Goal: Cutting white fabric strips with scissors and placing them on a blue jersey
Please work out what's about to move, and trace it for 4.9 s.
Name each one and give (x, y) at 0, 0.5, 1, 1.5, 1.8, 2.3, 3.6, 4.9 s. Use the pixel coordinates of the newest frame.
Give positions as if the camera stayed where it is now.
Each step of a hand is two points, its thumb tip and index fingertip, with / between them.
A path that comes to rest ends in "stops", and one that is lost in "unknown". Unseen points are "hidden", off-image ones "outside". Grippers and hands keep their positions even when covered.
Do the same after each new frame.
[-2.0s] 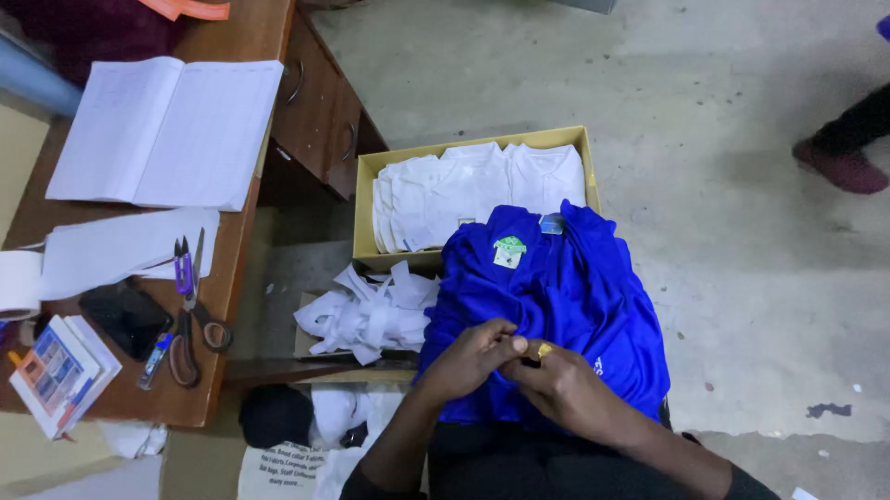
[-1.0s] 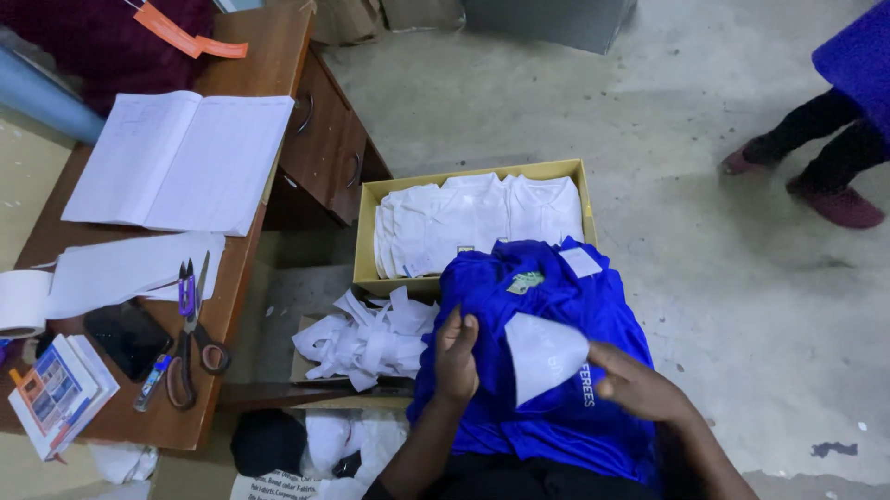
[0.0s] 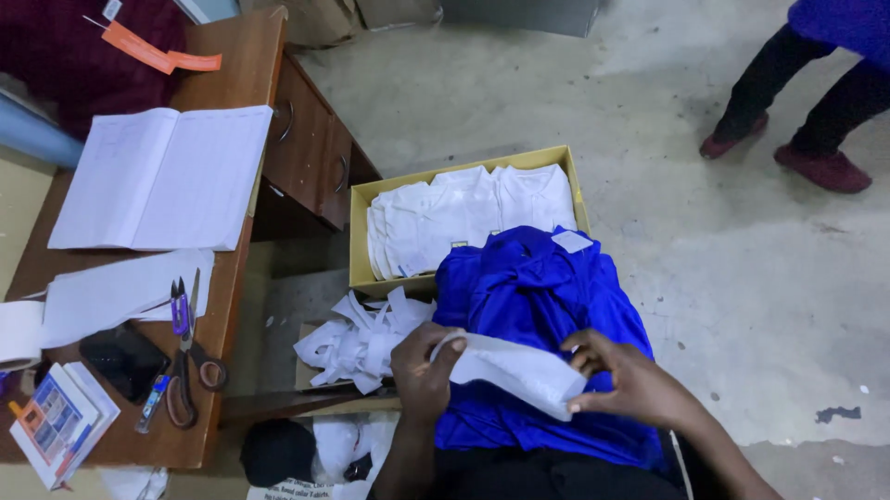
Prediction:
large black-handled scissors: (189, 353) (189, 353) (189, 353) (189, 353) (189, 353) (188, 336) (334, 381) (480, 394)
blue jersey: (540, 326) (529, 356) (532, 354) (534, 350) (545, 335) (537, 334) (529, 328) (524, 327)
white backing fabric strip: (517, 371) (479, 344) (507, 346) (538, 317) (552, 306) (549, 301) (557, 299) (548, 315)
left hand: (461, 338)/(463, 334) (385, 374)/(383, 391) (450, 374)/(448, 366) (455, 376)/(463, 360) (158, 341)/(163, 339) (210, 354)/(166, 368) (357, 414)/(361, 413) (461, 445)/(452, 428)
right hand: (567, 411)/(562, 351) (595, 284)/(582, 285) (581, 283)/(561, 251) (486, 392)/(486, 380) (508, 381)/(520, 389) (508, 370)/(528, 382) (539, 349)/(533, 348) (508, 379)/(503, 371)

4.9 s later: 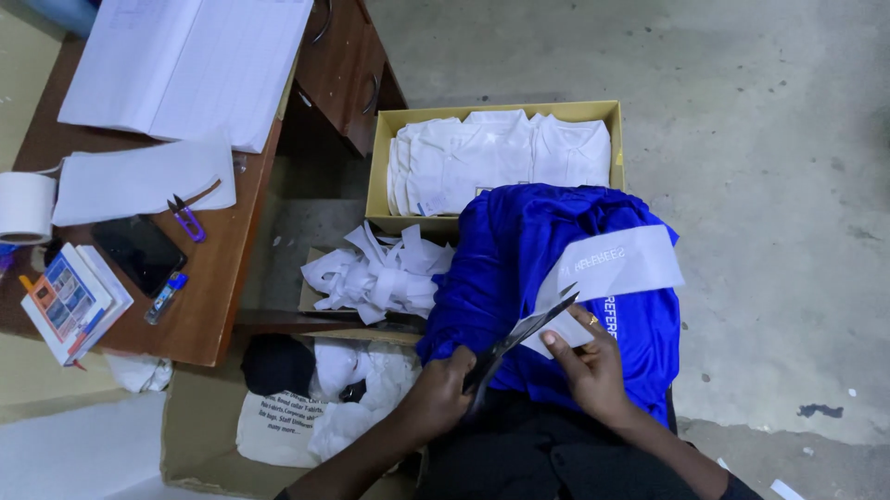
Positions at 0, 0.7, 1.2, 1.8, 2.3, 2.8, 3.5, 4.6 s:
large black-handled scissors: (506, 344) (489, 369) (507, 358) (536, 358) (552, 346) (555, 352) (567, 337) (516, 273)
blue jersey: (570, 285) (575, 275) (579, 271) (582, 269) (567, 270) (573, 267) (566, 265) (577, 266)
white backing fabric strip: (605, 275) (609, 298) (611, 310) (614, 321) (604, 319) (612, 321) (593, 330) (583, 331)
left hand: (481, 389)/(474, 373) (459, 405)/(451, 392) (468, 399)/(459, 388) (494, 397)/(486, 382) (500, 381)/(503, 362) (527, 397)/(513, 379) (531, 364)/(521, 362) (560, 323)/(558, 322)
right hand: (548, 333)/(542, 325) (582, 321)/(592, 342) (575, 339)/(572, 345) (564, 360)/(562, 371) (559, 379)/(557, 352) (592, 346)/(602, 360) (558, 365)/(559, 367) (574, 376)/(572, 372)

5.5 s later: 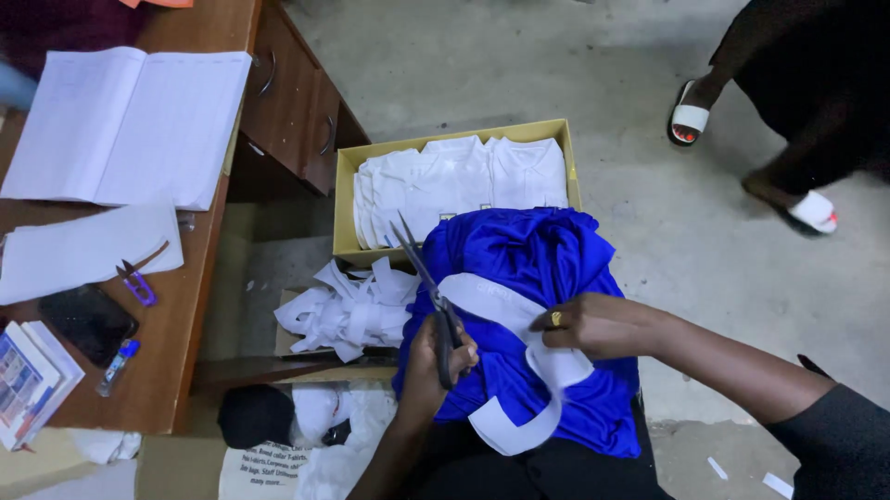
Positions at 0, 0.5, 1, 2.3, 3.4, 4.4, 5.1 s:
large black-handled scissors: (434, 299) (521, 360) (509, 373) (455, 378) (475, 380) (487, 372) (484, 367)
blue jersey: (517, 285) (505, 299) (507, 296) (501, 297) (501, 296) (502, 296) (516, 283)
white backing fabric strip: (535, 347) (596, 252) (593, 279) (559, 311) (550, 326) (547, 328) (553, 346)
left hand: (475, 350)/(461, 331) (507, 412)/(503, 388) (488, 431)/(487, 407) (418, 419)/(411, 406) (451, 426)/(437, 417) (458, 418)/(450, 405) (443, 411)/(445, 395)
right hand: (565, 340)/(548, 341) (611, 263)/(601, 250) (598, 296)/(593, 277) (557, 328)/(549, 318) (534, 358)/(529, 357) (583, 335)/(578, 335) (604, 331)/(576, 349)

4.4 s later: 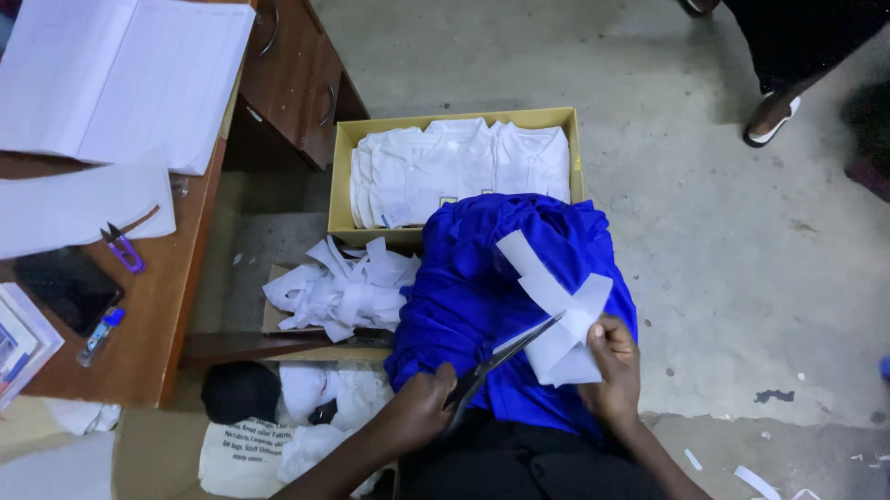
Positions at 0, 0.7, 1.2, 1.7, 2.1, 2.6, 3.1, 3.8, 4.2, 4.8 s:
large black-handled scissors: (492, 361) (488, 356) (496, 360) (506, 360) (497, 362) (503, 354) (499, 347) (469, 249) outside (338, 318)
blue jersey: (515, 285) (533, 273) (520, 276) (521, 272) (519, 271) (515, 273) (512, 271) (509, 277) (338, 371) (355, 410)
white backing fabric strip: (559, 319) (568, 339) (569, 324) (550, 344) (546, 344) (544, 334) (547, 321) (563, 334) (549, 328) (534, 319)
left hand: (462, 406)/(454, 393) (445, 398)/(447, 382) (472, 415)/(462, 396) (481, 417)/(470, 401) (473, 416)/(463, 398) (481, 412)/(472, 392) (478, 399)/(471, 380) (480, 269)/(459, 250) (437, 200)/(423, 176) (384, 360)/(385, 347)
right hand: (596, 329)/(589, 329) (623, 326)/(591, 343) (559, 337)/(574, 340) (545, 350)/(561, 352) (540, 354)/(555, 359) (524, 366)/(537, 368) (509, 371)/(508, 373) (526, 371)/(527, 363) (544, 317)/(551, 316) (554, 317)/(553, 319)

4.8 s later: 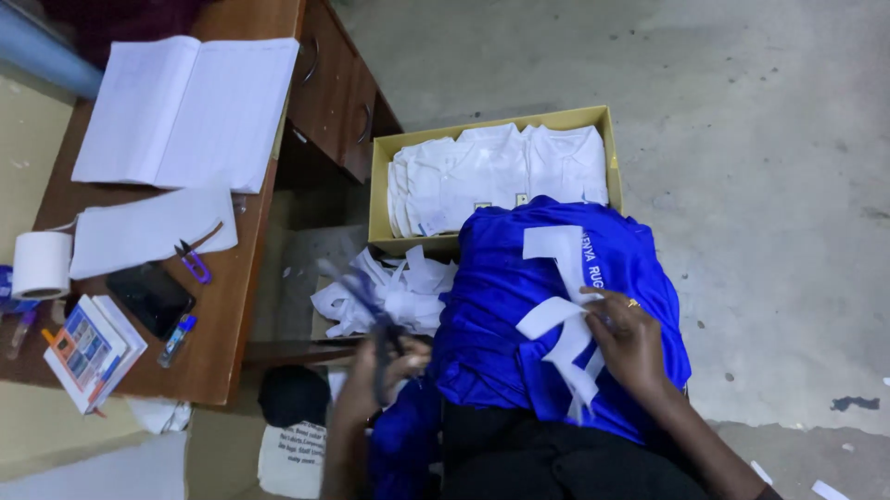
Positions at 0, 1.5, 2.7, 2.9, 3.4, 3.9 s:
large black-handled scissors: (378, 319) (384, 241) (468, 240) (519, 260) (537, 282) (479, 276)
blue jersey: (549, 319) (551, 299) (574, 306) (577, 304) (587, 302) (574, 310)
left hand: (423, 359)/(423, 347) (406, 260)/(399, 258) (529, 291)/(523, 230) (557, 312)/(528, 294) (578, 353)/(580, 304) (513, 283)/(485, 269)
right hand: (589, 314)/(587, 316) (650, 248)/(661, 249) (555, 345)/(535, 356) (546, 338)/(568, 350) (556, 335)/(554, 325) (656, 255)/(660, 239)

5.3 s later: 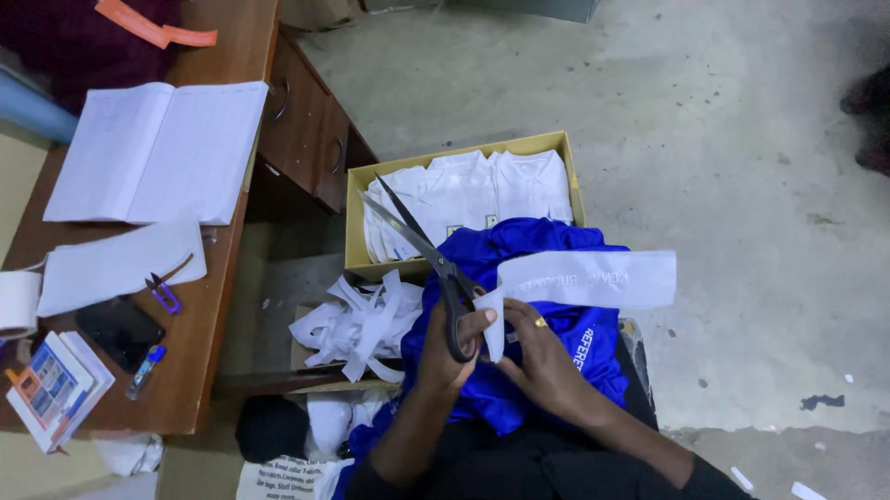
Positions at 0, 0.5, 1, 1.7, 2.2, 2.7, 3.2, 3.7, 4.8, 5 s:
large black-handled scissors: (442, 267) (462, 317) (502, 364) (481, 368) (481, 385) (492, 377) (499, 378) (509, 367) (526, 356) (526, 354)
blue jersey: (521, 319) (514, 321) (501, 317) (508, 309) (504, 310) (501, 309) (499, 309) (505, 306) (507, 302) (508, 299)
white backing fabric strip: (577, 282) (582, 269) (583, 269) (576, 295) (570, 290) (564, 293) (560, 305) (563, 316) (564, 324) (563, 328)
left hand: (492, 313)/(484, 296) (486, 378)/(484, 358) (500, 416)/(493, 389) (435, 405)/(434, 383) (450, 439)/(442, 416) (461, 432)/(456, 409) (477, 441)/(469, 422) (493, 426)/(482, 409) (498, 405)/(494, 369) (507, 409)/(498, 375)
right hand: (494, 356)/(495, 312) (557, 290)/(550, 281) (563, 302)/(555, 283) (616, 305)/(571, 298) (563, 319)/(581, 343) (557, 326)/(569, 349) (549, 340)/(565, 365) (547, 358)/(571, 379) (561, 339)/(576, 358) (554, 346)/(573, 371)

